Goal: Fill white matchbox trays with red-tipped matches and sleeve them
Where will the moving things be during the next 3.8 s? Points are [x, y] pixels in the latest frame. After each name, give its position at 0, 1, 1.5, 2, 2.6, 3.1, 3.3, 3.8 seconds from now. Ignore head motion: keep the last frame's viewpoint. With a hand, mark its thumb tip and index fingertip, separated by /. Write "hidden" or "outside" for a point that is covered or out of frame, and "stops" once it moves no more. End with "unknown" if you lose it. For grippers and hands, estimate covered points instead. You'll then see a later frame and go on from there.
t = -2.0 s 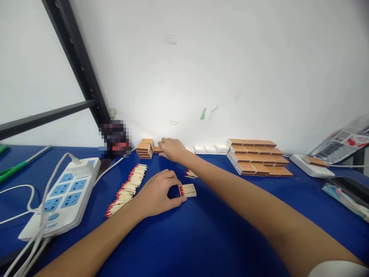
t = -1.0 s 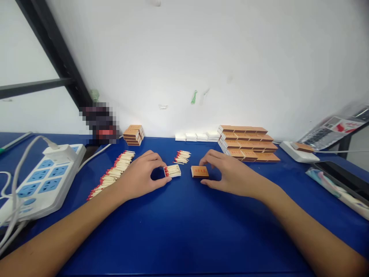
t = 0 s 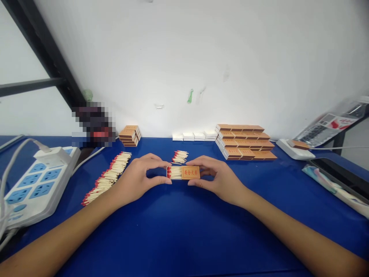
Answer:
brown matchbox sleeve: [191, 172] [213, 160] [266, 154] hidden hidden hidden [256, 152] [256, 152]
white matchbox tray: hidden hidden hidden hidden hidden hidden [181, 159] [167, 179]
left hand: [173, 181]/[173, 167] [177, 186]/[171, 171] [172, 178]/[171, 173] [170, 178]/[171, 175] [169, 177]/[170, 174] [165, 174]/[166, 169] [170, 181]/[166, 156] [169, 186]/[165, 178]
right hand: [189, 182]/[185, 166] [210, 170]/[204, 154] [255, 149]/[263, 152] unknown

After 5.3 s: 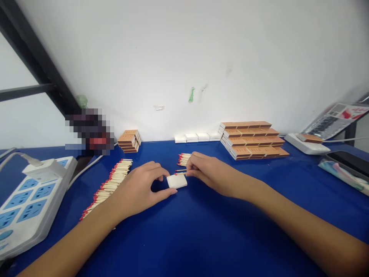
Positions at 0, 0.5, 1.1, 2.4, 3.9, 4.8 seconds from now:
right hand: [188, 171]/[192, 175] [185, 176]/[189, 178] [191, 166]/[193, 167] [189, 168]/[193, 169] [185, 175]/[189, 176] [190, 167]/[192, 170]

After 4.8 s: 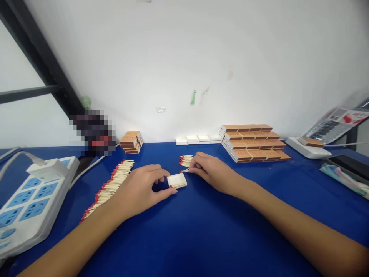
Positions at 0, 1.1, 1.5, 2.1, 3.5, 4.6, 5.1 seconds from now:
red-tipped match: [185, 172] [178, 187] hidden hidden hidden hidden hidden
red-tipped match: hidden hidden hidden hidden hidden [185, 168] [177, 185]
right hand: [191, 169]/[193, 171] [184, 181]/[185, 185] [189, 169]/[190, 171] [190, 168]/[192, 170] [189, 167]/[190, 168] [192, 167]/[192, 169] [185, 178]/[184, 180]

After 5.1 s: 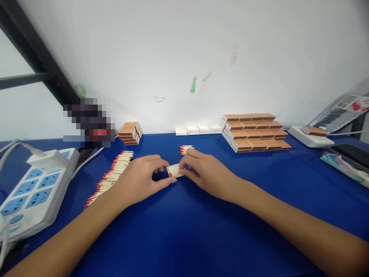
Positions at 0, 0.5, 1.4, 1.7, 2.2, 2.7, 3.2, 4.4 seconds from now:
red-tipped match: hidden hidden hidden [184, 158] [175, 175] [176, 177] hidden hidden
right hand: [183, 168]/[183, 170] [190, 156]/[191, 158] [190, 155]/[193, 158] [191, 156]/[191, 159] [181, 174]/[182, 176] [177, 176]/[182, 179] [185, 162]/[185, 163] [190, 153]/[192, 155]

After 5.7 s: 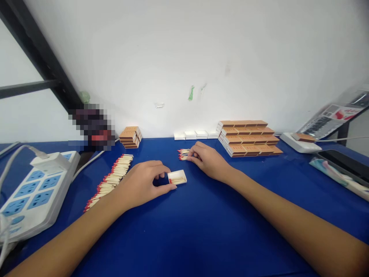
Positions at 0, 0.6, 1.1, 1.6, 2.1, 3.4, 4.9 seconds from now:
red-tipped match: [186, 156] [178, 166] [176, 172] [176, 174] hidden hidden hidden
right hand: [188, 157]/[191, 158] [184, 164]/[184, 166] [183, 169]/[182, 170] [181, 170]/[181, 173] [189, 160]/[191, 160] [191, 159]/[193, 161] [190, 157]/[191, 158]

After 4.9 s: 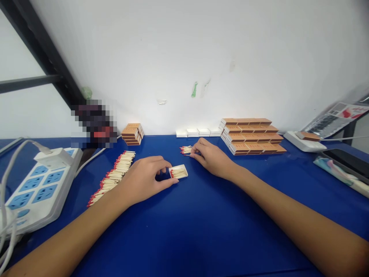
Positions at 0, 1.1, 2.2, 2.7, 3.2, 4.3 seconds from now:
red-tipped match: hidden hidden [186, 154] [185, 156] [176, 169] hidden
right hand: [192, 154]/[193, 156] [185, 158]/[185, 162] [188, 153]/[187, 154] [187, 154]/[188, 156] [181, 166]/[180, 168] [193, 151]/[193, 152]

